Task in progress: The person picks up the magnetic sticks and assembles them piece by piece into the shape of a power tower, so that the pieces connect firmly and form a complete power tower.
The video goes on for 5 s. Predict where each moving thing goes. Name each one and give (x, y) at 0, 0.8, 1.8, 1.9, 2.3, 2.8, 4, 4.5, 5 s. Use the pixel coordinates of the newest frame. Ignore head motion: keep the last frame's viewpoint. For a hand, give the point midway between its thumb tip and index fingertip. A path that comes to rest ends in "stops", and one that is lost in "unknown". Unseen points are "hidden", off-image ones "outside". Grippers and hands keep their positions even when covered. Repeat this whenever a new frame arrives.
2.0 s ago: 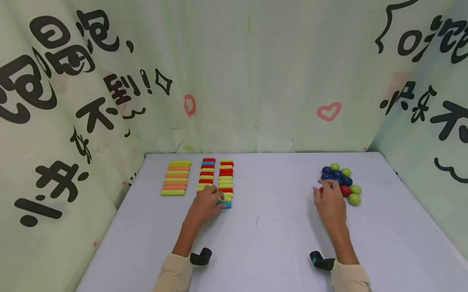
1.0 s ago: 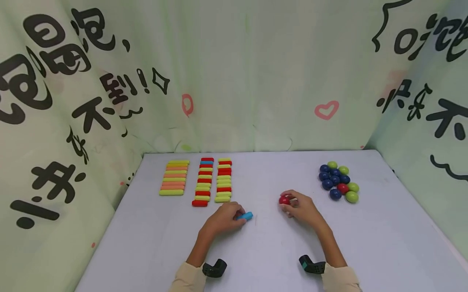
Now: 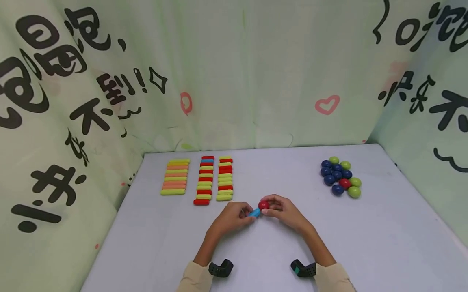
short blue magnetic stick: (254, 213) (271, 214) (272, 220) (272, 220) (272, 221) (264, 213) (254, 207) (254, 209) (255, 210)
red magnetic ball: (263, 206) (269, 199) (263, 204) (263, 205) (259, 207) (250, 213) (240, 210) (241, 211) (242, 214)
short yellow-green magnetic stick: (224, 197) (226, 201) (249, 212) (249, 212) (251, 214) (251, 231) (245, 227) stops
dark blue magnetic ball: (337, 190) (337, 190) (337, 190) (337, 190) (337, 190) (337, 190) (280, 200) (268, 206) (270, 208)
left hand: (260, 214) (235, 200) (256, 212) (256, 212) (259, 213) (261, 213) (254, 210) (254, 210) (255, 219)
right hand: (267, 204) (273, 197) (268, 202) (268, 202) (265, 206) (288, 190) (281, 199) (268, 205) (269, 207)

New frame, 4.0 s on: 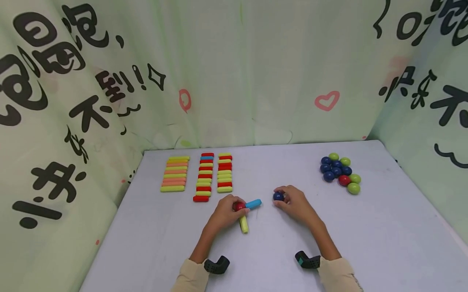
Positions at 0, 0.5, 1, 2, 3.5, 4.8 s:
red magnetic ball: (239, 207) (240, 208) (241, 210) (241, 212) (240, 211) (260, 217)
short yellow-green magnetic stick: (244, 224) (243, 224) (242, 225) (242, 225) (253, 218) (270, 208)
dark blue magnetic ball: (279, 197) (267, 203) (268, 205) (267, 206) (259, 195) (254, 191)
green magnetic ball: (353, 188) (353, 188) (353, 188) (353, 188) (316, 204) (279, 200)
left hand: (253, 207) (253, 206) (254, 216) (250, 216) (255, 214) (225, 198)
right hand: (280, 195) (267, 202) (268, 204) (310, 178) (316, 202) (283, 197)

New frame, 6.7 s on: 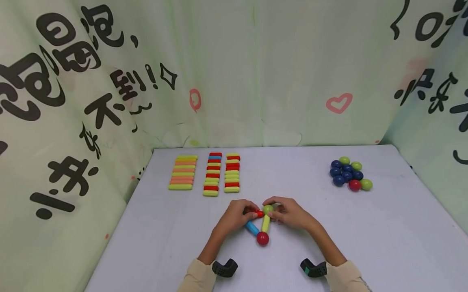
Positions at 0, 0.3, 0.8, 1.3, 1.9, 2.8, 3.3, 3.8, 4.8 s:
short blue magnetic stick: (252, 228) (252, 227) (252, 221) (257, 211) (256, 210) (255, 217) (255, 217) (262, 198) (251, 197)
red magnetic ball: (263, 238) (261, 238) (262, 234) (263, 225) (260, 224) (263, 231) (260, 231) (257, 210) (241, 208)
short yellow-green magnetic stick: (265, 223) (265, 223) (267, 220) (271, 214) (270, 215) (270, 219) (269, 221) (270, 208) (262, 210)
dark blue magnetic ball: hidden hidden (245, 209) (252, 198) (253, 198) (250, 206) (252, 205) (264, 189) (259, 190)
green magnetic ball: (268, 210) (268, 210) (272, 208) (279, 204) (280, 207) (278, 208) (279, 212) (284, 207) (271, 215)
short red magnetic stick: (257, 214) (257, 212) (258, 208) (266, 202) (266, 203) (264, 207) (264, 208) (274, 197) (263, 197)
short yellow-green magnetic stick: (211, 193) (211, 193) (211, 193) (212, 195) (213, 198) (250, 198) (251, 197) (265, 180) (260, 183)
short yellow-green magnetic stick: (232, 190) (232, 190) (232, 190) (232, 190) (232, 190) (232, 190) (233, 190) (235, 201) (271, 207)
left hand: (264, 211) (262, 207) (251, 204) (230, 192) (223, 198) (257, 196) (241, 191) (243, 199) (278, 206)
right hand: (272, 209) (271, 209) (274, 206) (281, 203) (282, 205) (279, 207) (278, 213) (282, 202) (272, 211)

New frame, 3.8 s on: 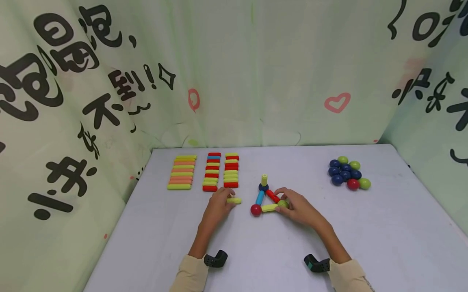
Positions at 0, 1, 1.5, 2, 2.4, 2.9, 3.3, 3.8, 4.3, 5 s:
short blue magnetic stick: (260, 198) (250, 197) (251, 199) (257, 196) (260, 194) (259, 195) (259, 196) (258, 196) (258, 197) (256, 200)
red magnetic ball: (256, 210) (240, 208) (243, 209) (247, 206) (249, 203) (250, 204) (250, 205) (250, 207) stops
short yellow-green magnetic stick: (269, 208) (261, 210) (256, 211) (261, 209) (263, 206) (263, 207) (263, 208) stops
green magnetic ball: (282, 206) (270, 214) (270, 214) (274, 213) stops
short red magnetic stick: (273, 196) (262, 196) (264, 201) (268, 198) (271, 197) (271, 197) (271, 198) stops
short yellow-green magnetic stick: (234, 200) (270, 206) (271, 207) (275, 206) stops
short red magnetic stick: (210, 188) (210, 188) (210, 188) (211, 190) (215, 195) (246, 195) (249, 198) (249, 200) stops
dark blue magnetic ball: (337, 180) (337, 180) (337, 180) (337, 180) (337, 180) (337, 180) (337, 180) (337, 180) (336, 180) (324, 185)
left hand: (242, 199) (277, 205) (252, 190) (217, 189) (225, 195) (254, 192) (258, 195) (259, 203) (260, 204) (260, 209)
right hand: (281, 201) (271, 211) (272, 211) (275, 210) (278, 209) (277, 207) (277, 207) (311, 182) (339, 178) (325, 182)

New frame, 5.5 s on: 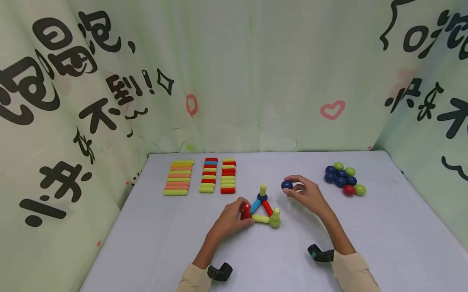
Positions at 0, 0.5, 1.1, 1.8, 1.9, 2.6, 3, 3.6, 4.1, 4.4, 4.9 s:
short blue magnetic stick: (255, 206) (255, 207) (256, 208) (256, 209) (256, 210) (260, 212) (262, 216) (268, 216) (265, 208) stops
red magnetic ball: (246, 216) (246, 216) (249, 222) (258, 226) (260, 225) (265, 225) (270, 228) (282, 220) (278, 209) stops
short yellow-green magnetic stick: (260, 218) (261, 219) (263, 222) (270, 220) (271, 217) (275, 214) (278, 214) (276, 206) (269, 198) stops
dark blue magnetic ball: (262, 198) (262, 198) (261, 200) (256, 201) (255, 199) (255, 200) (254, 205) (253, 211) stops
green magnetic ball: (274, 222) (275, 223) (277, 224) (281, 215) (281, 210) (282, 206) (282, 205) (272, 196) (262, 189) stops
short red magnetic stick: (268, 208) (268, 208) (269, 211) (268, 208) (267, 204) (268, 203) (268, 204) (263, 203) (258, 198) stops
short yellow-green magnetic stick: (263, 190) (263, 191) (261, 195) (256, 195) (255, 193) (255, 194) (254, 198) (254, 207) (250, 203) stops
short yellow-green magnetic stick: (276, 214) (276, 215) (279, 216) (283, 207) (282, 202) (282, 198) (284, 200) (274, 189) (263, 182) stops
short red magnetic stick: (246, 209) (246, 209) (250, 215) (260, 219) (263, 217) (268, 216) (273, 219) (284, 211) (279, 199) stops
dark blue magnetic ball: (287, 186) (266, 182) (263, 185) (258, 186) (256, 183) (256, 184) (255, 188) (254, 197) (250, 193) stops
dark blue magnetic ball: (330, 178) (330, 178) (327, 179) (324, 181) (321, 183) (288, 188) (286, 191) (276, 180) (265, 173) stops
dark blue magnetic ball: (340, 182) (340, 182) (340, 182) (340, 182) (340, 182) (340, 182) (340, 182) (335, 180) (311, 184) (287, 186) (281, 191)
left hand: (258, 212) (258, 212) (259, 222) (268, 226) (269, 224) (260, 196) (263, 203) (265, 209) (261, 205) (261, 204) (257, 206)
right hand: (289, 185) (271, 181) (310, 169) (326, 177) (323, 179) (293, 187) (296, 185) (333, 175) (311, 183) (290, 186) (284, 193)

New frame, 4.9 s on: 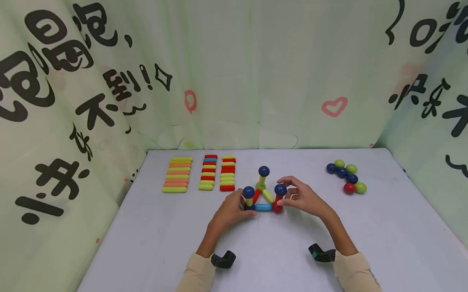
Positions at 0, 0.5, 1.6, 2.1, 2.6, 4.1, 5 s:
short blue magnetic stick: (263, 208) (263, 207) (258, 220) (258, 219) (257, 219) (264, 220) (265, 218)
red magnetic ball: (277, 208) (277, 208) (270, 212) (270, 212) (270, 212) (269, 211) (265, 210)
short yellow-green magnetic stick: (268, 196) (268, 196) (257, 206) (257, 206) (257, 206) (257, 210) (255, 213)
dark blue magnetic ball: (249, 207) (249, 208) (246, 228) (246, 227) (246, 228) (253, 236) (261, 241)
green magnetic ball: (260, 187) (261, 187) (245, 200) hidden hidden (241, 209) (238, 218)
short red magnetic stick: (257, 195) (256, 195) (246, 206) hidden hidden (246, 221) (247, 227)
short yellow-green magnetic stick: (249, 202) (249, 202) (246, 223) (246, 222) (246, 223) (254, 233) (262, 236)
short yellow-green magnetic stick: (262, 180) (262, 181) (246, 194) (247, 193) hidden hidden (238, 211)
short red magnetic stick: (279, 199) (279, 200) (271, 205) (271, 205) (271, 205) (270, 205) (265, 204)
dark blue magnetic ball: (249, 192) (248, 192) (245, 213) (245, 213) (246, 213) (256, 225) (265, 228)
dark blue magnetic ball: (264, 171) (264, 171) (246, 184) (247, 184) (246, 184) (243, 194) (240, 202)
dark blue magnetic ball: (280, 190) (280, 190) (271, 196) (271, 196) (271, 196) (271, 196) (266, 195)
long yellow-green magnetic stick: (175, 190) (176, 189) (231, 200) (243, 201) (246, 199) (248, 211) (250, 220)
long salmon-pink magnetic stick: (175, 185) (175, 185) (175, 185) (175, 185) (175, 185) (177, 185) (235, 189)
left hand: (257, 204) (188, 188) (237, 196) (248, 202) (250, 193) (190, 187) (242, 188)
right hand: (283, 191) (277, 203) (270, 210) stops

